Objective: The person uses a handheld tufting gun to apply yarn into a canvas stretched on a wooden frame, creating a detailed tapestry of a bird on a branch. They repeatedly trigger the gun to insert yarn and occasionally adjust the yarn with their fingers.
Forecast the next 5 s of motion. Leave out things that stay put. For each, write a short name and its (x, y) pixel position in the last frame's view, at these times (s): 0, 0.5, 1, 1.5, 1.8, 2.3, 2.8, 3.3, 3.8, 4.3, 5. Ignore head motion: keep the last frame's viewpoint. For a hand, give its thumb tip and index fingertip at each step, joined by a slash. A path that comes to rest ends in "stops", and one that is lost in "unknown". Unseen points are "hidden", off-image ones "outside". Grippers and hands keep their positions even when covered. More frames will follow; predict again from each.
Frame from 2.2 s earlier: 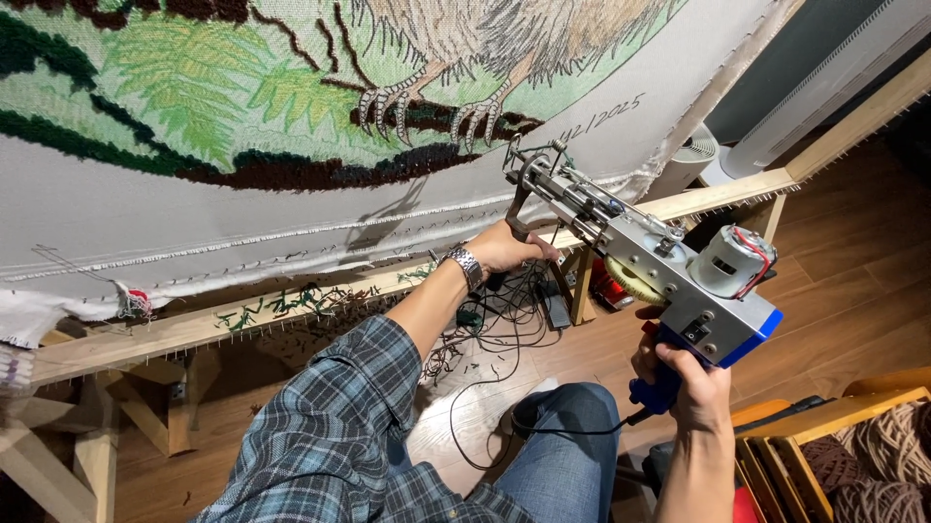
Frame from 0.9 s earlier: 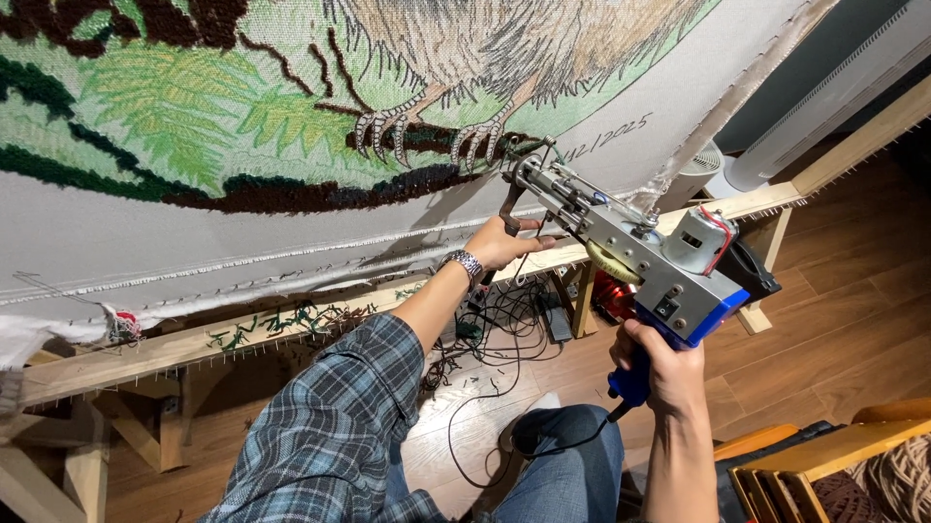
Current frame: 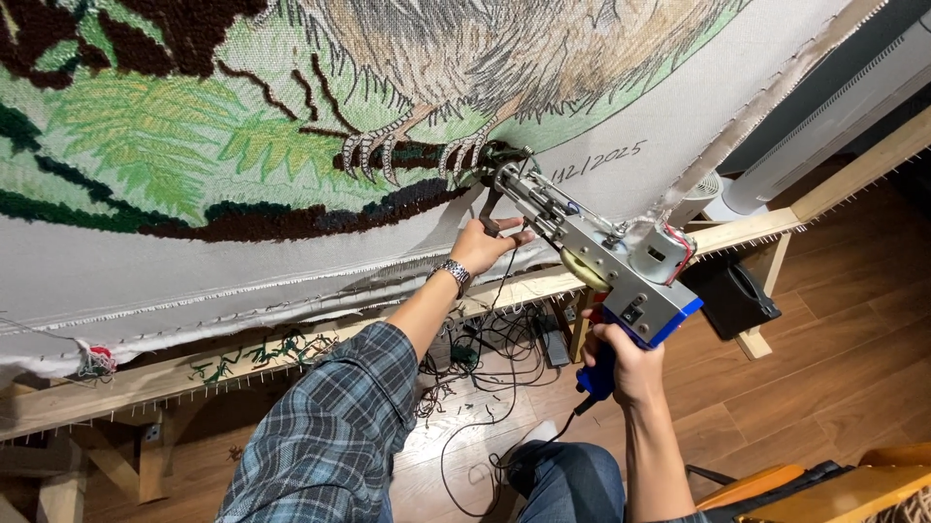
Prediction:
silver and blue tufting gun: (611, 267) (610, 261) (616, 261) (635, 280) (668, 306) (685, 321) (683, 314) (656, 301) (640, 291) (604, 271) (618, 269)
left hand: (533, 239)/(521, 223) (535, 238)/(520, 224) (536, 241)/(521, 231) (546, 238)/(539, 229) (571, 242)/(545, 217) (584, 271)/(586, 275) (569, 279)/(575, 287) (569, 285)/(552, 251) (562, 280)/(546, 245) (541, 246)/(531, 234) (540, 253)/(528, 232)
right hand: (593, 328)/(592, 316) (595, 326)/(600, 326) (599, 324)/(605, 326) (628, 349)/(634, 343) (658, 379)/(654, 356) (679, 397)/(667, 376) (680, 393)/(670, 373) (654, 378)/(656, 362) (640, 366)/(648, 361) (593, 330)/(601, 338) (603, 336)/(604, 332)

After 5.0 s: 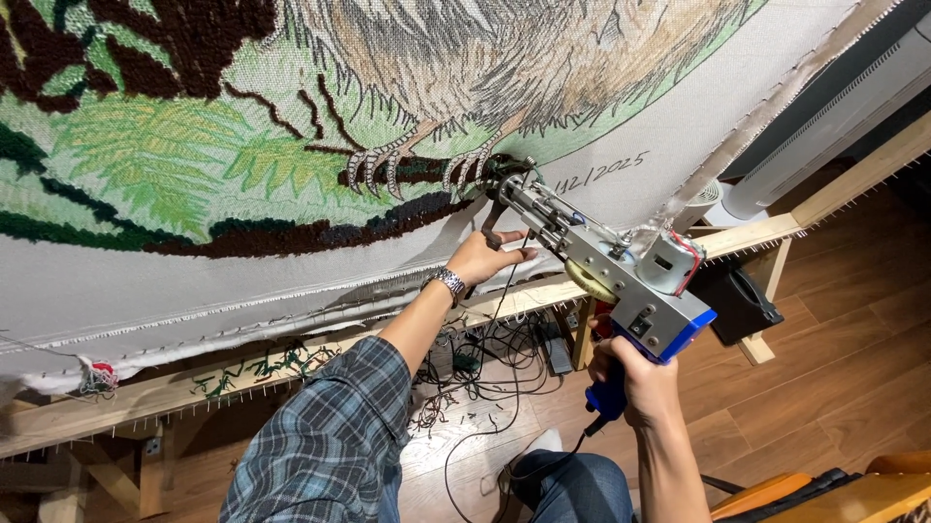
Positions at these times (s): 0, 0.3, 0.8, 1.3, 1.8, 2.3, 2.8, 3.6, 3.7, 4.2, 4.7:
silver and blue tufting gun: (614, 276) (620, 273) (628, 273) (656, 310) (673, 315) (649, 300) (626, 272) (619, 266) (622, 270) stops
left hand: (535, 260)/(523, 239) (531, 259)/(521, 242) (533, 255)/(518, 239) (565, 262)/(558, 281) (586, 279)/(550, 295) (547, 276)/(560, 284) (550, 251)/(542, 252) (538, 255)/(527, 234) (539, 257)/(528, 236) (538, 251)/(527, 239) (535, 245)/(519, 231)
right hand: (599, 344)/(600, 340) (605, 342)/(601, 330) (607, 343)/(601, 331) (651, 388)/(657, 388) (671, 394)/(659, 365) (652, 380)/(648, 370) (614, 346)/(623, 345) (608, 341)/(598, 322) (605, 341)/(604, 336) (616, 343)/(616, 323) (614, 347)/(621, 339)

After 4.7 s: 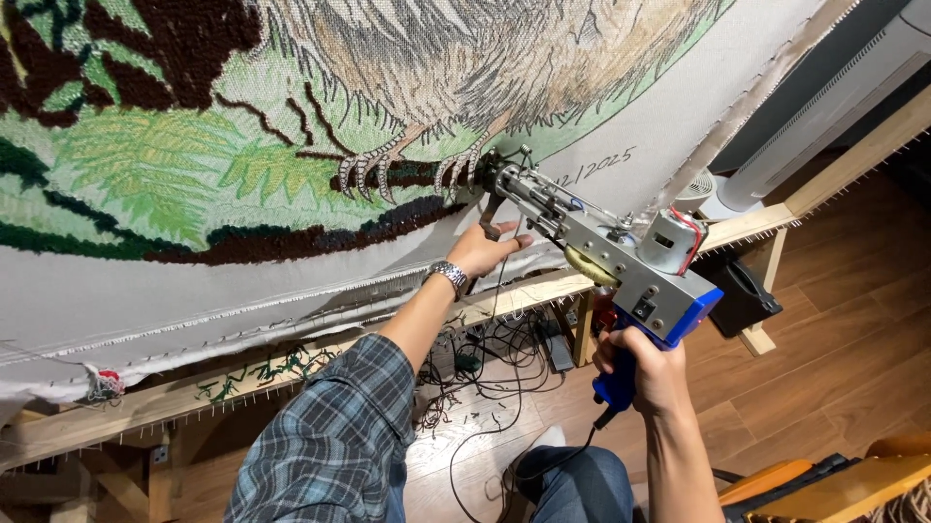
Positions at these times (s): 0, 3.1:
silver and blue tufting gun: (618, 261) (334, 446)
left hand: (528, 243)/(513, 229) (288, 452)/(270, 428)
right hand: (606, 339)/(613, 331) (524, 210)/(524, 210)

